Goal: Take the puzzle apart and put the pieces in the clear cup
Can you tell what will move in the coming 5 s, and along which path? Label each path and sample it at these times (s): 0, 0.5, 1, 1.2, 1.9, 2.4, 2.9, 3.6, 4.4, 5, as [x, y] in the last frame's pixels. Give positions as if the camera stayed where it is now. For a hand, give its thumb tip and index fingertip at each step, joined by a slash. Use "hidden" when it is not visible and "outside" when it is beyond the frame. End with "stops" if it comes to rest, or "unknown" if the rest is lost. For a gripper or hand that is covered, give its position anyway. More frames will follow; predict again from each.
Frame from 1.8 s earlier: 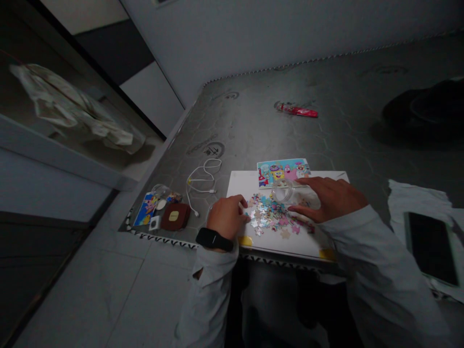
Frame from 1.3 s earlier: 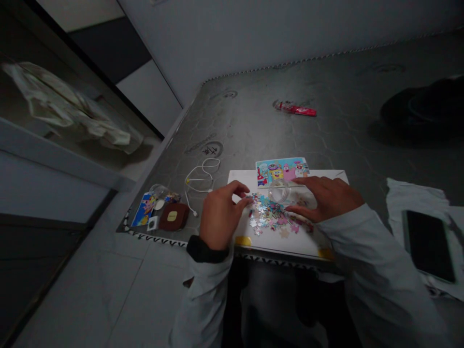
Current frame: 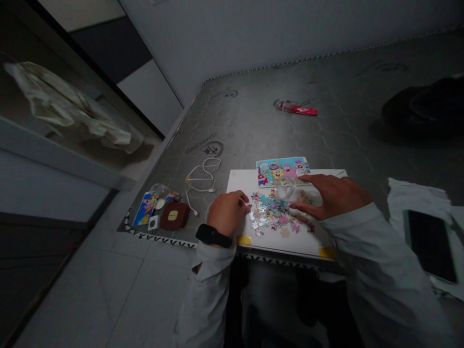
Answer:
clear plastic cup: [299, 194] [291, 197] [300, 191] [301, 191] [301, 192] [299, 194] [290, 196] [303, 189] stops
small jigsaw piece: [248, 205] [272, 194] hidden hidden hidden hidden hidden hidden hidden hidden
small jigsaw piece: hidden hidden hidden [254, 195] [252, 199] [254, 188] [272, 194] hidden hidden hidden
left hand: [248, 208]/[248, 205] [273, 198]/[275, 193] [258, 198]/[254, 191] [254, 199]/[256, 194] [252, 203]/[252, 197] [255, 192]/[256, 186] [271, 199]/[275, 195] [251, 218]/[248, 213] [250, 221]/[249, 215] [253, 220]/[253, 214]
right hand: [293, 202]/[295, 177] [283, 206]/[289, 180] [293, 200]/[300, 176] [293, 200]/[298, 177] [292, 199]/[300, 176] [290, 202]/[298, 178] [284, 204]/[292, 180] [298, 195]/[306, 174] [296, 195]/[307, 174] [296, 197]/[302, 174]

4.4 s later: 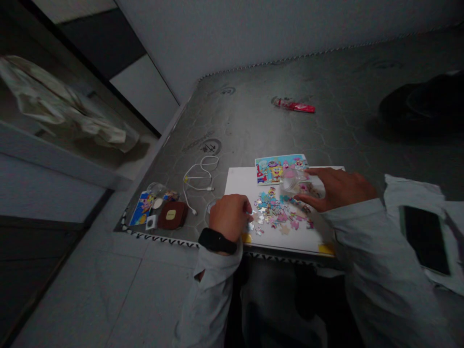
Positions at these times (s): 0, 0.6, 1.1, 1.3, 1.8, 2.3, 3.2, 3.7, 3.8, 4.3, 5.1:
clear plastic cup: [302, 186] [302, 186] [300, 187] [294, 189] [290, 192] [292, 190] [289, 192] [293, 190] stops
small jigsaw piece: hidden [253, 213] [253, 205] [263, 186] [271, 191] hidden hidden hidden hidden hidden hidden
small jigsaw piece: hidden hidden hidden hidden hidden hidden hidden hidden hidden [249, 223] [261, 227]
left hand: [249, 218]/[248, 213] [252, 218]/[252, 212] [254, 211]/[255, 206] [263, 191]/[263, 187] [267, 194]/[272, 193] [251, 198]/[249, 189] [257, 191]/[256, 190] [253, 212]/[251, 205] [249, 231]/[250, 219] [247, 225]/[249, 220] [257, 236]/[260, 231]
right hand: [295, 192]/[305, 171] [295, 194]/[301, 171] [295, 195]/[304, 172] [289, 197]/[298, 173] [282, 199]/[291, 175] [283, 199]/[293, 174] [282, 200]/[291, 176] [286, 198]/[295, 174] stops

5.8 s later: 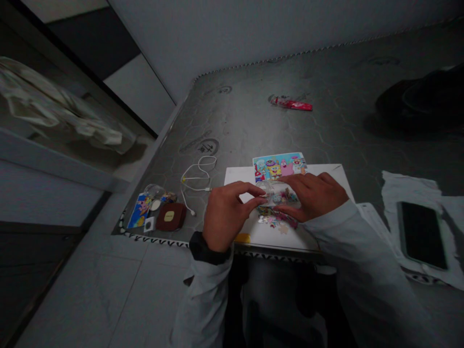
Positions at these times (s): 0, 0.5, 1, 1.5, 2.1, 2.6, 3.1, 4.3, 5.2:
clear plastic cup: [281, 194] [280, 194] [302, 181] [300, 182] [299, 184] [287, 190] [280, 192] [301, 180] [304, 181]
small blue jigsaw piece: hidden hidden hidden hidden [264, 200] [254, 181] [264, 189] hidden hidden
left hand: [264, 199]/[263, 195] [266, 196]/[264, 193] [257, 196]/[253, 189] [260, 201]/[255, 197] [265, 205]/[262, 200] [252, 185]/[252, 180] [265, 192]/[265, 189] [259, 190]/[264, 185] [267, 201]/[273, 188]
right hand: [274, 203]/[281, 179] [273, 201]/[281, 178] [294, 190]/[305, 169] [293, 192]/[303, 169] [292, 192]/[302, 170] [283, 198]/[291, 174] [276, 200]/[284, 177] [295, 189]/[306, 170] [296, 191]/[306, 169]

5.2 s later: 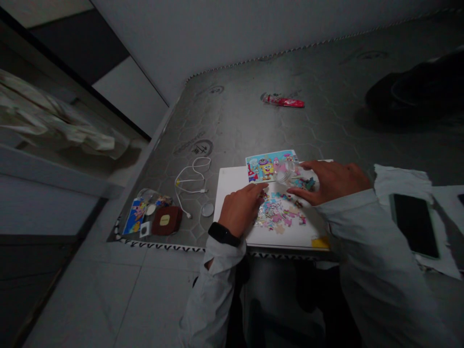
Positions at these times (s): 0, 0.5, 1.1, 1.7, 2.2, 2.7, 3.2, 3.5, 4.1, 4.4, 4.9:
clear plastic cup: [297, 178] [298, 177] [297, 178] [296, 179] [295, 179] [295, 179] [295, 180] [294, 180] [274, 189] [280, 187] [280, 187]
small jigsaw piece: hidden hidden hidden hidden hidden hidden [266, 201] [265, 202] [254, 181] hidden hidden
left hand: [262, 199]/[267, 186] [261, 199]/[263, 195] [263, 201]/[267, 194] [264, 204]/[264, 198] [265, 203]/[266, 197] [258, 202]/[258, 200] [266, 205]/[269, 198] [264, 203]/[264, 200] [251, 188]/[256, 183] [243, 204]/[240, 198] [242, 206]/[244, 202]
right hand: [290, 189]/[299, 165] [291, 187]/[301, 165] [291, 188]/[299, 166] [290, 188]/[298, 166] [288, 188]/[297, 166] [289, 189]/[297, 165] [288, 188]/[297, 166] [289, 189]/[297, 166] [273, 199]/[280, 173] stops

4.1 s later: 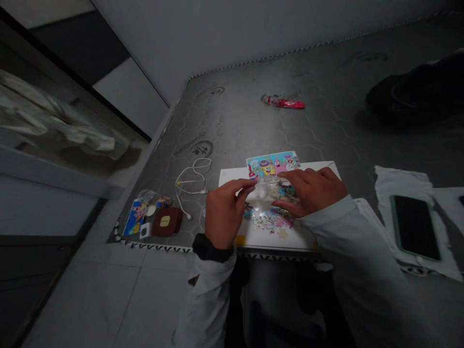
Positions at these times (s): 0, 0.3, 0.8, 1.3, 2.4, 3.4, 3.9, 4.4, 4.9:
left hand: [252, 189]/[257, 184] [244, 206]/[241, 199] [242, 208]/[244, 203] [242, 206]/[244, 203] [246, 208]/[250, 200] [245, 205]/[248, 201] [245, 205]/[248, 201] [248, 204]/[247, 189] [247, 205]/[246, 201]

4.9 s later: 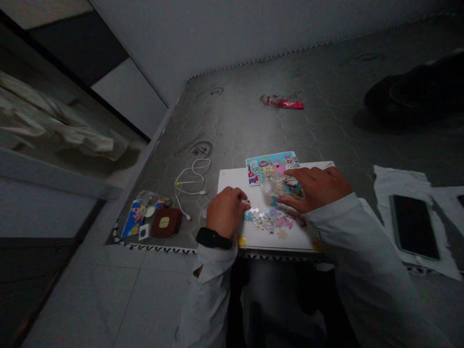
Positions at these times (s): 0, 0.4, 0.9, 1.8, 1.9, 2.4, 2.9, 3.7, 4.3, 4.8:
clear plastic cup: [282, 188] [282, 187] [283, 188] [283, 186] [284, 186] [284, 186] [284, 185] [280, 188] [271, 193] [281, 189]
small jigsaw piece: [247, 202] [247, 201] [249, 202] [249, 201] [249, 202] [233, 206] [231, 204] [236, 205] [253, 190] hidden
left hand: [247, 206]/[246, 202] [248, 206]/[246, 196] [247, 204]/[247, 202] [250, 204]/[248, 201] [249, 204]/[247, 202] [234, 212]/[234, 206] [235, 210]/[231, 200] [236, 209]/[234, 206] [252, 193]/[253, 189] [248, 222]/[248, 212]
right hand: [279, 197]/[286, 172] [279, 197]/[286, 172] [278, 197]/[286, 172] [279, 197]/[287, 171] [279, 198]/[288, 172] [279, 197]/[287, 172] [280, 195]/[287, 173] [278, 197]/[285, 173] [271, 203]/[276, 177] [278, 198]/[285, 172]

